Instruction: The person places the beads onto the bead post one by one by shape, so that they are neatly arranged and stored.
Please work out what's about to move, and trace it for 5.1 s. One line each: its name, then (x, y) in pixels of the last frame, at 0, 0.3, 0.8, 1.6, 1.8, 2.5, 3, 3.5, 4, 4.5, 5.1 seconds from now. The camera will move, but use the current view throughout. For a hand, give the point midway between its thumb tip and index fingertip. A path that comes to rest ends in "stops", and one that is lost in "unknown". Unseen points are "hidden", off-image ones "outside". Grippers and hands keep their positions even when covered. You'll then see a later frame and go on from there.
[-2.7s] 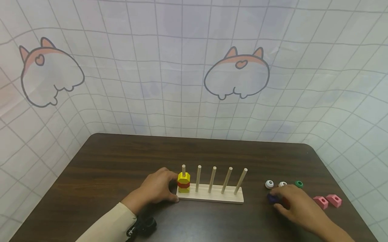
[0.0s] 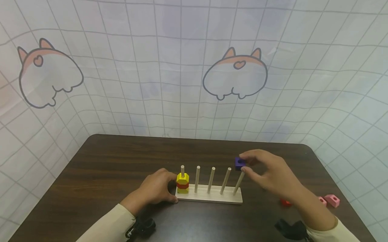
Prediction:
purple square bead: (240, 163) (232, 164) (222, 164) (208, 163) (203, 163) (198, 165) (197, 174) (196, 184) (196, 189) stops
right hand: (240, 163) (232, 164) (223, 164) (208, 162) (204, 161) (198, 162) (203, 162) (204, 170) (202, 174) (204, 184) (232, 202)

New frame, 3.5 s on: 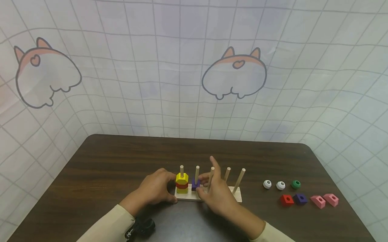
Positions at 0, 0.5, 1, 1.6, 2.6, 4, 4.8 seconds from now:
red square bead: (287, 200) (287, 200) (287, 200) (287, 200) (286, 200) (257, 189) (255, 169)
right hand: (204, 170) (202, 174) (204, 184) (232, 202) (281, 196) (254, 188) (252, 169)

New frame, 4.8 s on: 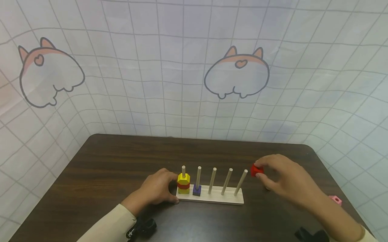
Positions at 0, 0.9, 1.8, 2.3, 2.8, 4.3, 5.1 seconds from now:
red square bead: (257, 170) (236, 168) (222, 165) (210, 165) (202, 163) (201, 184) (200, 190)
right hand: (254, 170) (234, 168) (220, 165) (208, 164) (200, 162) (208, 169) (206, 181)

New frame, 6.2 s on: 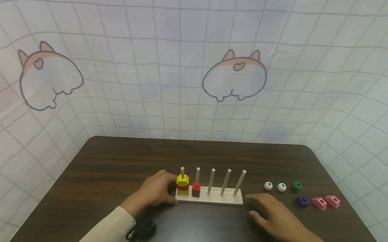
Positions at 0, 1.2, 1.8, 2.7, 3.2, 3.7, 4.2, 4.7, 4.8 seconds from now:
purple square bead: (303, 202) (301, 201) (298, 201) (274, 187) (266, 178) (259, 169) (252, 166) (242, 166) (240, 167)
right hand: (246, 201) (294, 200) (291, 199) (269, 186) (261, 176) (255, 168) (249, 165) (240, 165) (238, 165)

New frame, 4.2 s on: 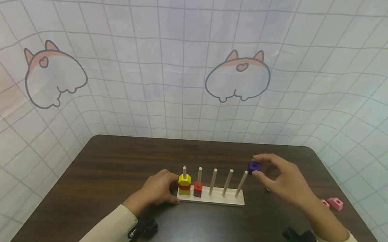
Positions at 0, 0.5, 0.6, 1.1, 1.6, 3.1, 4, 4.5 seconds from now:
purple square bead: (254, 167) (244, 167) (242, 168) (234, 168) (225, 167) (203, 166) (200, 175) (199, 183)
right hand: (251, 166) (242, 166) (240, 166) (233, 166) (223, 166) (202, 164) (203, 165) (206, 170)

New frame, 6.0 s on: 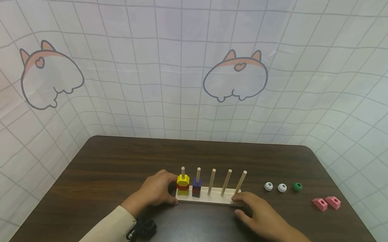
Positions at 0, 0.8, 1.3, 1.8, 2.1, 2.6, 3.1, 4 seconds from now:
white round bead: (269, 186) (269, 187) (266, 187) (263, 187) (260, 183) (258, 174) (256, 167) (242, 162)
right hand: (231, 202) (261, 185) (260, 185) (258, 180) (256, 178) (253, 173) (252, 165) (238, 162)

